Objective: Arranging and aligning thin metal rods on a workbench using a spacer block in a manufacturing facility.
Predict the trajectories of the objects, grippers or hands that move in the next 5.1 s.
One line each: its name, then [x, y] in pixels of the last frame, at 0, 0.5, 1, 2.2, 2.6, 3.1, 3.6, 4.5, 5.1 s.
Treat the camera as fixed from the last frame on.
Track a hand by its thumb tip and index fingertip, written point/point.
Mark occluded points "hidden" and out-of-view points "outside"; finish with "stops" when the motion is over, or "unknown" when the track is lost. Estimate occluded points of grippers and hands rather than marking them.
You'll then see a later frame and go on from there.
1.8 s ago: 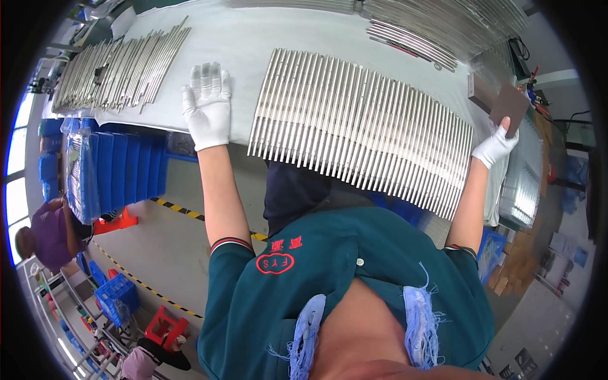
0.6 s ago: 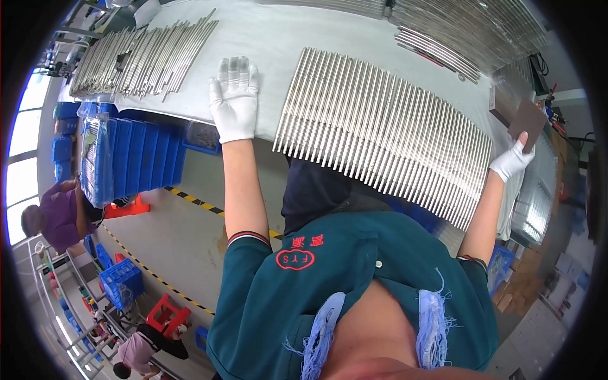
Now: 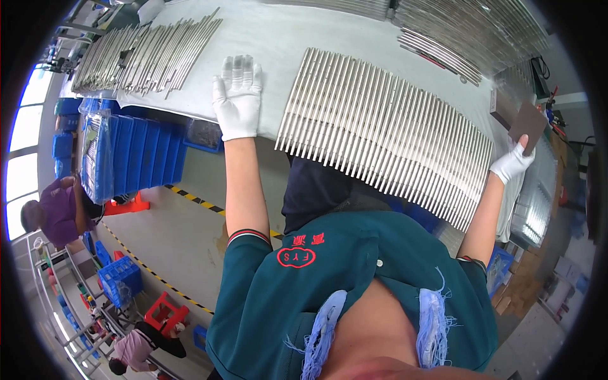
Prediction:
brown rectangular block: [528, 127] [527, 127] [527, 127] [525, 125] [525, 124] [510, 109] [529, 142] [502, 116] [458, 121]
thin metal rod: [291, 97] [291, 97] [291, 97] [291, 97] [291, 97] [290, 98] [284, 94] [265, 91] [265, 91]
left hand: [212, 78]/[226, 61] [213, 77]/[228, 60] [304, 111]/[299, 83] [313, 161]/[296, 107] [310, 162]/[297, 108] [286, 150]/[290, 119] [283, 149]/[278, 119] [287, 149]/[295, 124] [281, 144]/[280, 122]
right hand: [526, 135]/[526, 137] [526, 135]/[525, 136] [524, 134]/[530, 138] [522, 131]/[533, 136] [522, 131]/[533, 136] [511, 124]/[534, 125] [526, 150]/[538, 155] [501, 130]/[517, 123] [460, 134]/[480, 119]

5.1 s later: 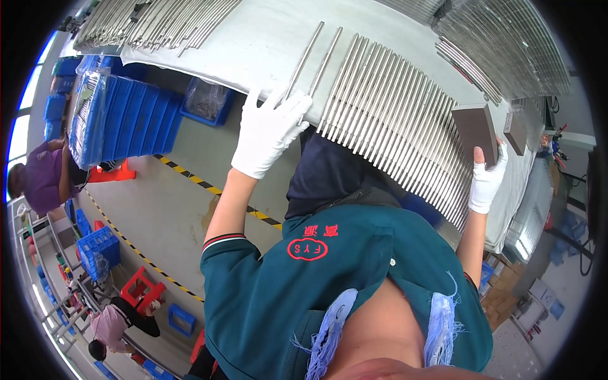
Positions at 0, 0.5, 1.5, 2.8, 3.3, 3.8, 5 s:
brown rectangular block: [476, 134] [455, 132] [417, 90] [414, 73] [418, 83] [411, 81] [375, 69]
thin metal rod: [321, 72] [333, 78] [331, 83] [334, 82] [313, 69] [306, 66] [306, 66]
left hand: [303, 123]/[308, 100] [308, 119]/[326, 98] [317, 142]/[326, 114] [322, 145]/[331, 114] [314, 136]/[318, 96] [319, 128]/[332, 106] [320, 130]/[336, 108]
right hand: [477, 147]/[495, 137] [460, 148]/[478, 131] [429, 113]/[440, 78] [427, 92]/[435, 58] [428, 102]/[438, 70] [422, 102]/[433, 65] [395, 87]/[387, 52]

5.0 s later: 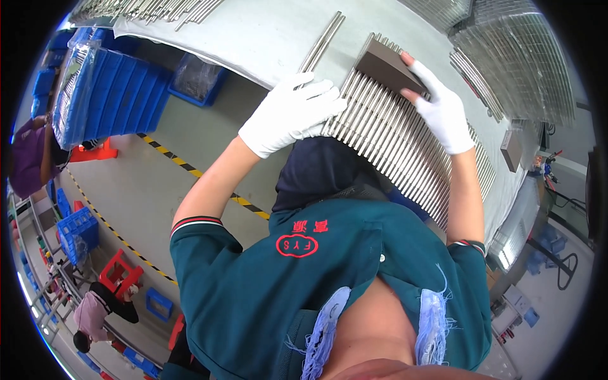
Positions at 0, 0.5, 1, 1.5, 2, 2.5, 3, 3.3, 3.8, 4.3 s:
brown rectangular block: [389, 69] [476, 113] [462, 122] stops
thin metal rod: [313, 52] [312, 52] [320, 55] [326, 58] [318, 54] [320, 56] [312, 52] [289, 45] stops
thin metal rod: [318, 56] [317, 55] [326, 62] [334, 63] [327, 60] [327, 59] [324, 56] [299, 47] stops
thin metal rod: [346, 84] [340, 75] [335, 64] [343, 66] [336, 62] [336, 62] [335, 58] [309, 48] stops
bunch of three metal rods: hidden [358, 84] [358, 84] [358, 84] [358, 84] [358, 84] [358, 84] [358, 84] [359, 83] [346, 74]
left hand: [322, 125]/[342, 104] [317, 142]/[317, 91] [324, 155]/[330, 89] [324, 141]/[331, 93] [316, 148]/[321, 94] [318, 156]/[325, 99] [307, 143]/[305, 84] [326, 152]/[333, 98] [338, 167]/[357, 119] [323, 157]/[333, 104]
right hand: [406, 91]/[405, 55] [472, 131]/[500, 116] [461, 137]/[485, 120] stops

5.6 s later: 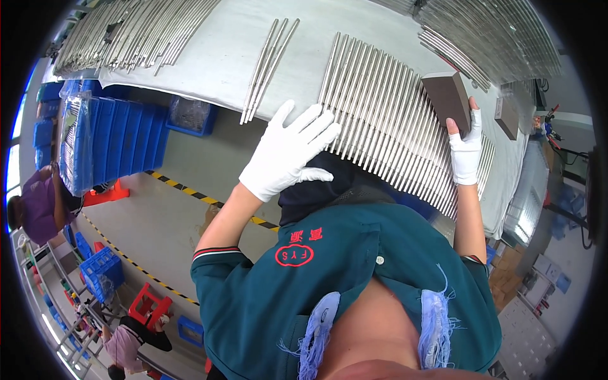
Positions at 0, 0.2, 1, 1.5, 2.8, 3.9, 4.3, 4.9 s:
brown rectangular block: hidden hidden [392, 98] [362, 88] [510, 110] [523, 135] [522, 135] [523, 123]
bunch of three metal rods: [333, 86] [332, 87] [281, 74] stops
bunch of three metal rods: [351, 93] [351, 93] [344, 93] [341, 98] [347, 95] [341, 89] [316, 77] [297, 77]
left hand: [326, 177]/[336, 126] [325, 178]/[333, 127] [313, 136]/[335, 112] [315, 138]/[334, 115] [324, 151]/[342, 117] [334, 166]/[349, 129] [317, 163]/[310, 109] [322, 145]/[351, 114]

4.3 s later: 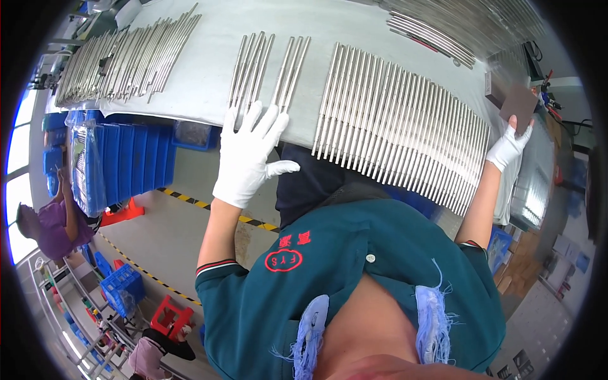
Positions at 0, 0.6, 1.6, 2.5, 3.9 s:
brown rectangular block: [519, 108] [516, 95] [322, 71] [330, 71] [524, 111]
bunch of three metal rods: [287, 84] [269, 87] stops
bunch of three metal rods: [331, 99] [331, 97] [333, 102] [333, 103] [316, 91]
left hand: [300, 166]/[285, 115] [305, 148]/[326, 114] [313, 147]/[326, 117] [314, 151]/[327, 116] [316, 168]/[315, 117]
right hand: [513, 114]/[531, 121] [510, 105]/[530, 104] [355, 86]/[333, 59] [355, 90]/[336, 59] [519, 117]/[533, 123]

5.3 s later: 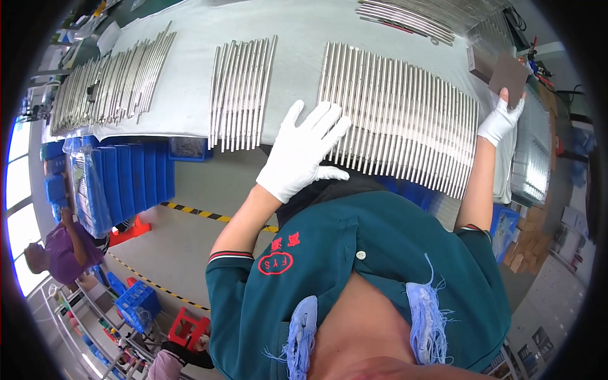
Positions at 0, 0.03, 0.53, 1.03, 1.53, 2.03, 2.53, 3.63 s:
bunch of four metal rods: [332, 99] [331, 99] [307, 96] [324, 96] [295, 91] [279, 94] stops
bunch of four metal rods: hidden hidden [353, 106] [353, 106] [353, 106] [351, 102] [344, 102] [303, 97]
left hand: [344, 177]/[347, 118] [346, 180]/[350, 121] [311, 176]/[305, 117] [338, 185]/[343, 128] [315, 177]/[313, 123] [350, 190]/[365, 140] [345, 187]/[356, 140] [318, 176]/[323, 121]

